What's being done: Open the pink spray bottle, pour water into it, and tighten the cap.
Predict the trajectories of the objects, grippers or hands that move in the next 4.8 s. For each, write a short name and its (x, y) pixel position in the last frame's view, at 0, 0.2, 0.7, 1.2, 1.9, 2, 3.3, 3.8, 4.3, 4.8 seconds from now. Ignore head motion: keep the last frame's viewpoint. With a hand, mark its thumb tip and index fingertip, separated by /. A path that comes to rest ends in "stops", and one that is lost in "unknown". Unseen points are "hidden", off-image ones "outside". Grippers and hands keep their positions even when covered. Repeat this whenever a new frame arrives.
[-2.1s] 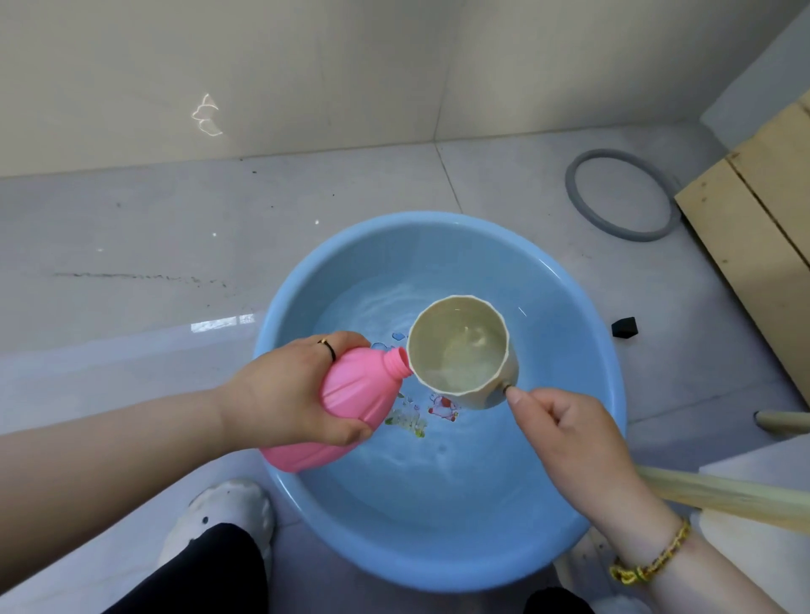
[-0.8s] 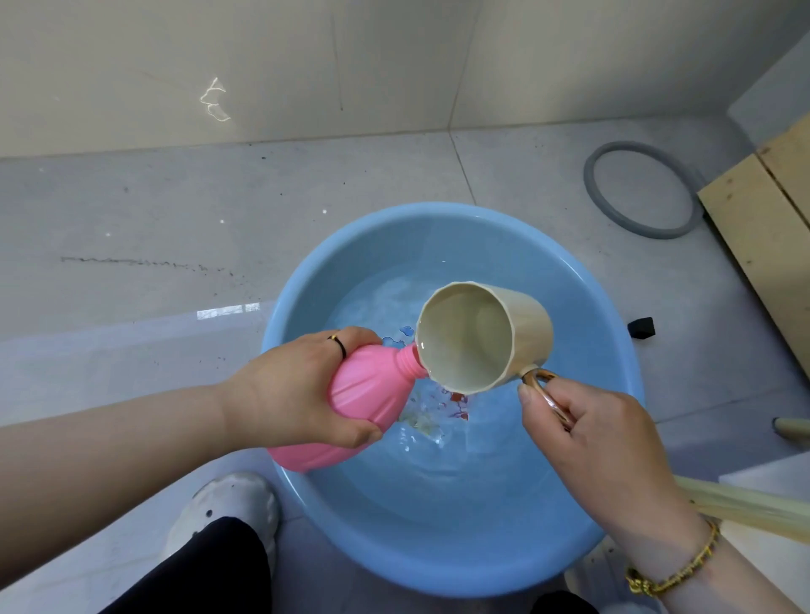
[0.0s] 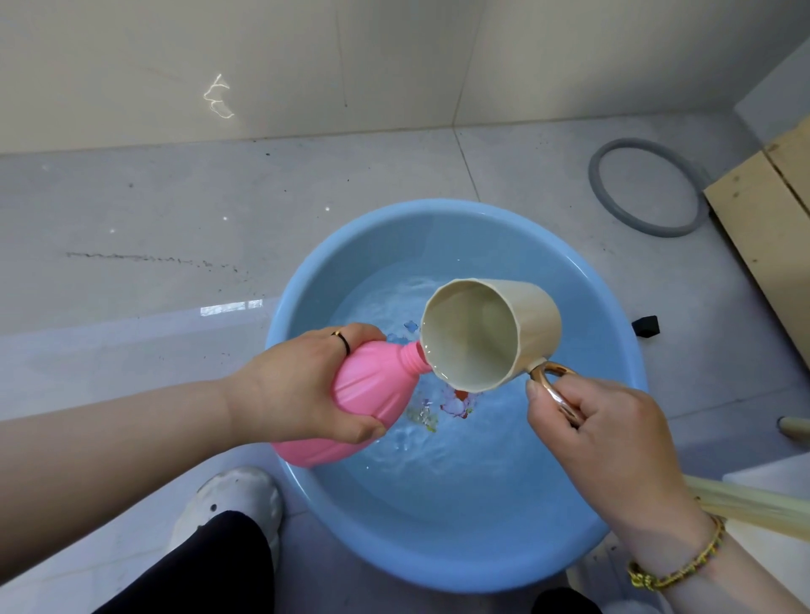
cream mug with copper ring handle: (490, 333) (490, 333) (495, 325) (499, 318) (497, 310) (496, 309) (501, 283) (497, 276) (508, 329) (514, 380)
right hand: (531, 380)/(584, 422) (532, 378)/(583, 420) (541, 374)/(582, 428) (540, 366)/(585, 418) (537, 360)/(572, 416) (536, 360)/(572, 415) (543, 341)/(575, 398) (534, 344)/(562, 384) (534, 372)/(556, 408) (520, 441)/(537, 435)

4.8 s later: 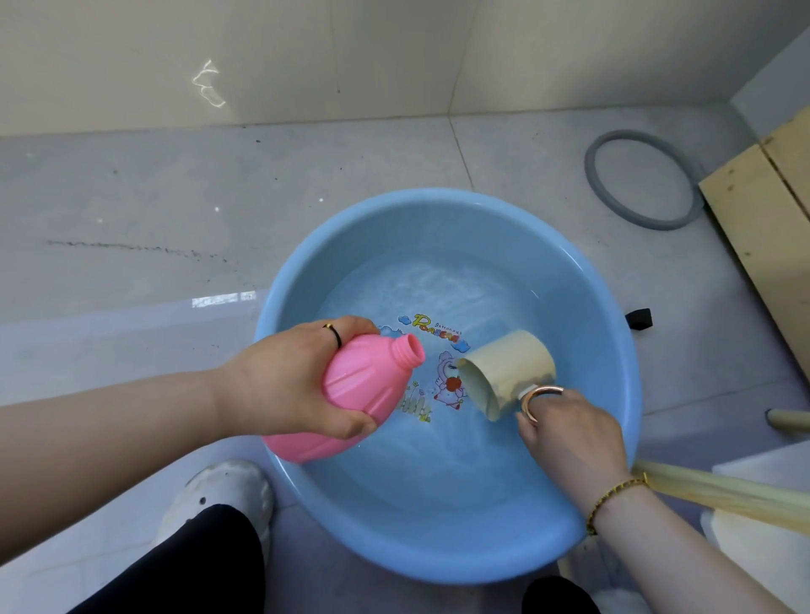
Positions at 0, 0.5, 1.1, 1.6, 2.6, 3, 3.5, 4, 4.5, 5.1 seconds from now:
cream mug with copper ring handle: (508, 372) (507, 374) (502, 332) (472, 318) (474, 321) (477, 319) (482, 310) (488, 302) (487, 299) (485, 294)
right hand: (512, 433)/(530, 428) (524, 390)/(547, 427) (538, 353)/(557, 405) (510, 361)/(554, 420) (520, 366)/(565, 416) (523, 359)/(557, 413) (528, 355)/(560, 407) (534, 348)/(568, 405) stops

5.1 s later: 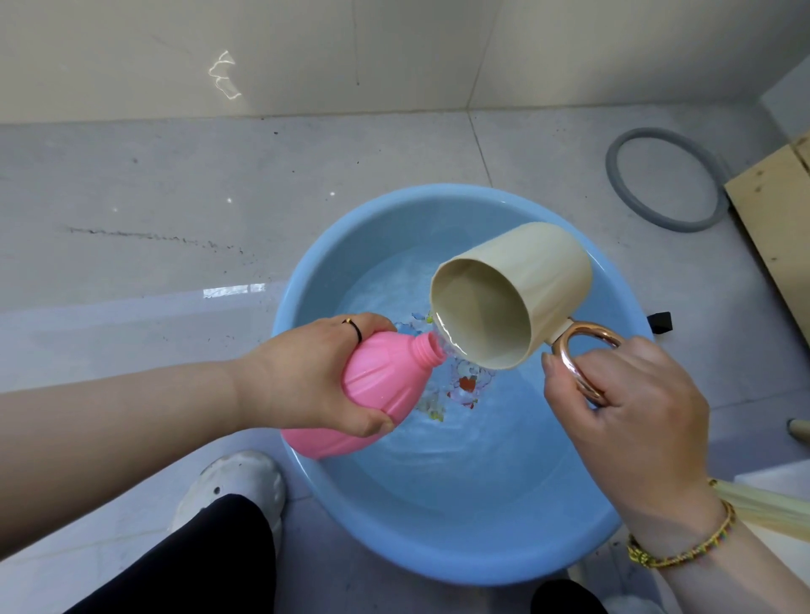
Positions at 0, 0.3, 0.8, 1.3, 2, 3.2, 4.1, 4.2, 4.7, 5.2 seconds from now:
cream mug with copper ring handle: (510, 294) (513, 289) (518, 278) (521, 267) (528, 280) (514, 354) (492, 318) (494, 319) (501, 316) (507, 310)
right hand: (558, 346)/(590, 409) (557, 341)/(590, 405) (566, 331)/(589, 400) (560, 332)/(586, 388) (553, 338)/(582, 389) (544, 377)/(564, 421) (550, 377)/(564, 413) (548, 378)/(566, 413) (545, 366)/(575, 417) (553, 355)/(589, 414)

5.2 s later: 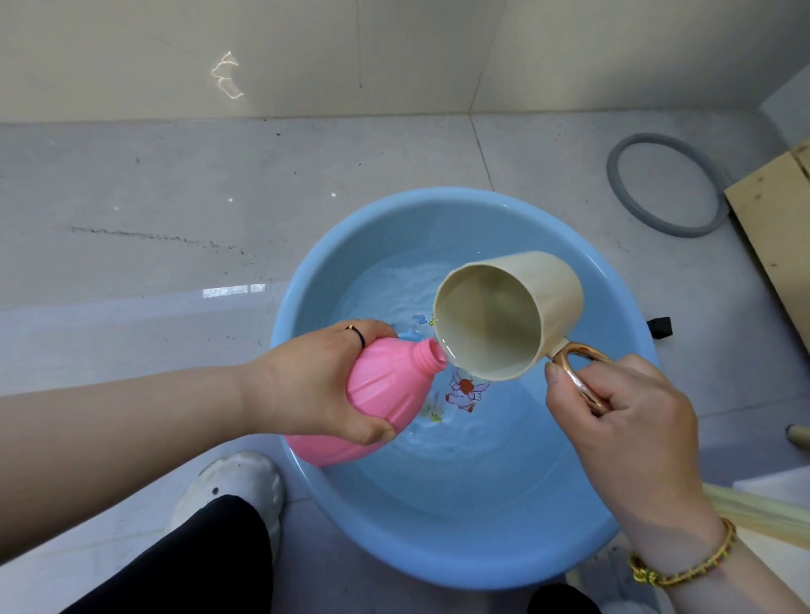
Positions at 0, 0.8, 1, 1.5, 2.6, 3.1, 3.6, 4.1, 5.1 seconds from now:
cream mug with copper ring handle: (508, 314) (510, 306) (507, 305) (505, 304) (506, 297) (505, 293) (506, 288) (509, 278) (532, 363)
right hand: (553, 360)/(589, 420) (558, 356)/(595, 418) (554, 356)/(591, 419) (549, 352)/(586, 417) (550, 352)/(580, 412) (546, 347)/(579, 410) (544, 343)/(579, 410) (551, 338)/(581, 401) (543, 390)/(555, 427)

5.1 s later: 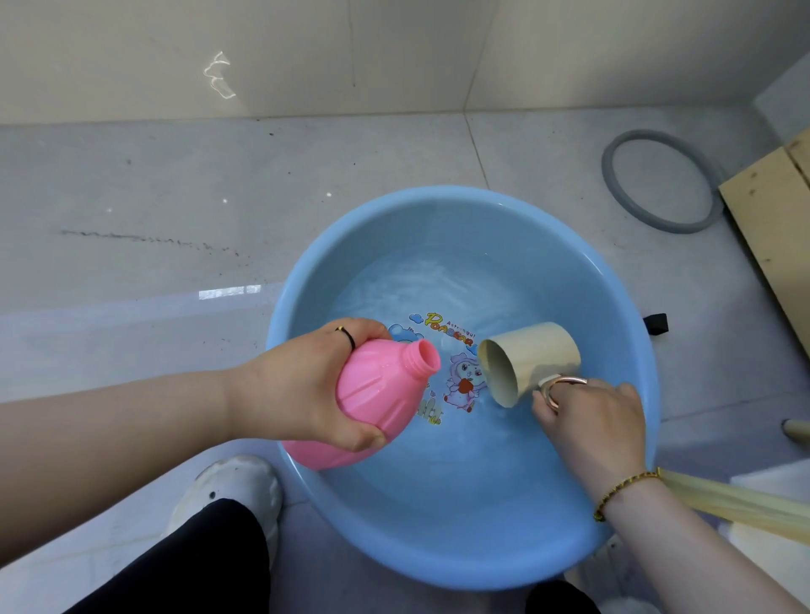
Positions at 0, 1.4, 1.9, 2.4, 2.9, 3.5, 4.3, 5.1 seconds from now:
cream mug with copper ring handle: (529, 362) (499, 314) (500, 309) (505, 304) (506, 298) (502, 297) (499, 296) (518, 335)
right hand: (540, 389)/(552, 426) (548, 364)/(584, 422) (553, 359)/(586, 417) (551, 354)/(584, 416) (552, 349)/(584, 412) (548, 348)/(581, 411) (545, 346)/(576, 413) (548, 376)/(569, 418)

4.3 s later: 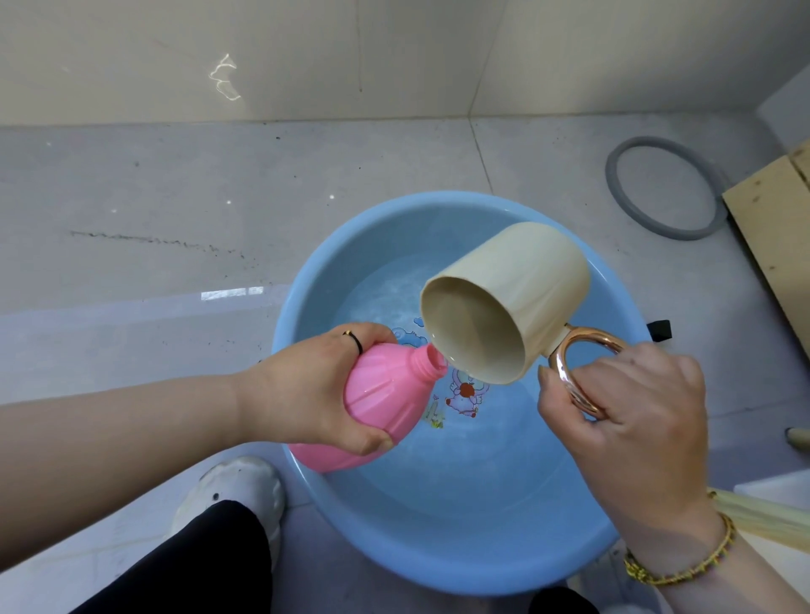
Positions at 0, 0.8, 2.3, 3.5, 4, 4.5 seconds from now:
pink spray bottle body: (370, 404) (370, 403) (426, 244) hidden hidden hidden
cream mug with copper ring handle: (505, 301) (522, 340) outside hidden hidden hidden
left hand: (390, 452)/(410, 354) (389, 451)/(409, 342) (565, 353)/outside unknown
right hand: (551, 352)/(582, 419) (552, 381)/(573, 423) outside unknown

